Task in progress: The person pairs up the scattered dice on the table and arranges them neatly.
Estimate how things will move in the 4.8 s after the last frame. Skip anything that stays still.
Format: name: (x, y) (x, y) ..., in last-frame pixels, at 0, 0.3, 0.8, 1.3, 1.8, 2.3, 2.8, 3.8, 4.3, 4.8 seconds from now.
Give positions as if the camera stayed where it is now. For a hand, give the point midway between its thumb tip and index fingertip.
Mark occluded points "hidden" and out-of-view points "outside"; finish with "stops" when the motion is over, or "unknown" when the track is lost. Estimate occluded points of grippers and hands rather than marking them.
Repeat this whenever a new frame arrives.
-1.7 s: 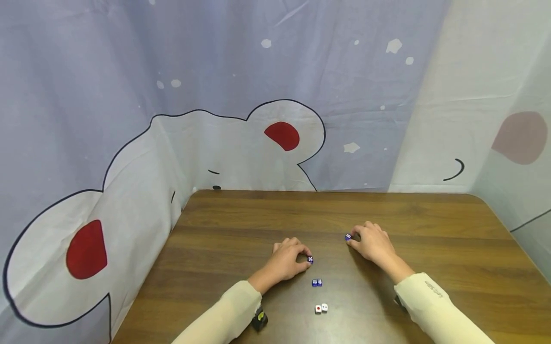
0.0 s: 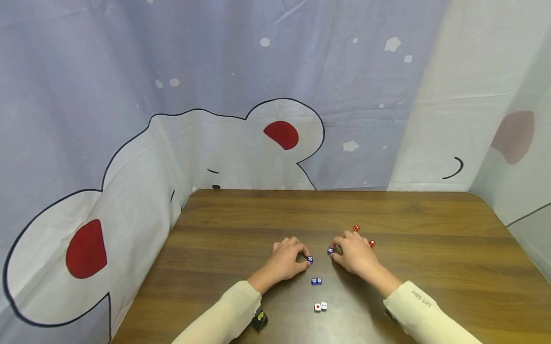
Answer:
blue die: (330, 250) (326, 253) (320, 256) (316, 258) stops
left hand: (306, 259) (306, 260) (306, 260) (306, 259) (306, 259) (305, 259) (302, 256) (305, 242) (310, 240) (316, 237)
right hand: (328, 251) (325, 254) (318, 257) (314, 258) (312, 258) (313, 258) (319, 258) (352, 244) (362, 243) (366, 245)

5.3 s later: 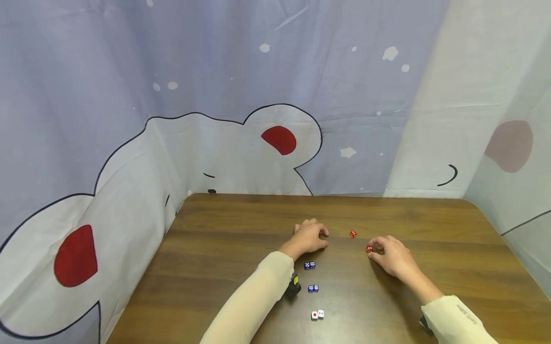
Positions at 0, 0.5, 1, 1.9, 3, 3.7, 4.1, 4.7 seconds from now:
red die: (368, 249) (369, 250) (367, 251) (362, 251) (352, 255) (342, 253) (336, 252) (326, 248)
red die: (353, 234) (353, 234) (353, 234) (354, 234) (345, 234) (329, 238) (322, 240) (309, 245)
left hand: (324, 239) (335, 237) (345, 235) (350, 235) (341, 236) (325, 239) (318, 242) (307, 246)
right hand: (364, 250) (366, 251) (363, 250) (358, 253) (349, 256) (339, 254) (334, 253) (325, 250)

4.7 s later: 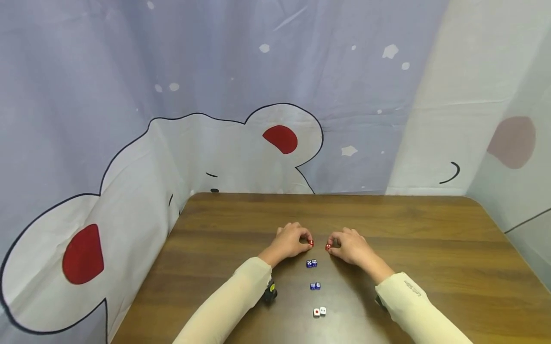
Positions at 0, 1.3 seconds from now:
red die: (328, 247) (313, 246)
right hand: (326, 248) (312, 247)

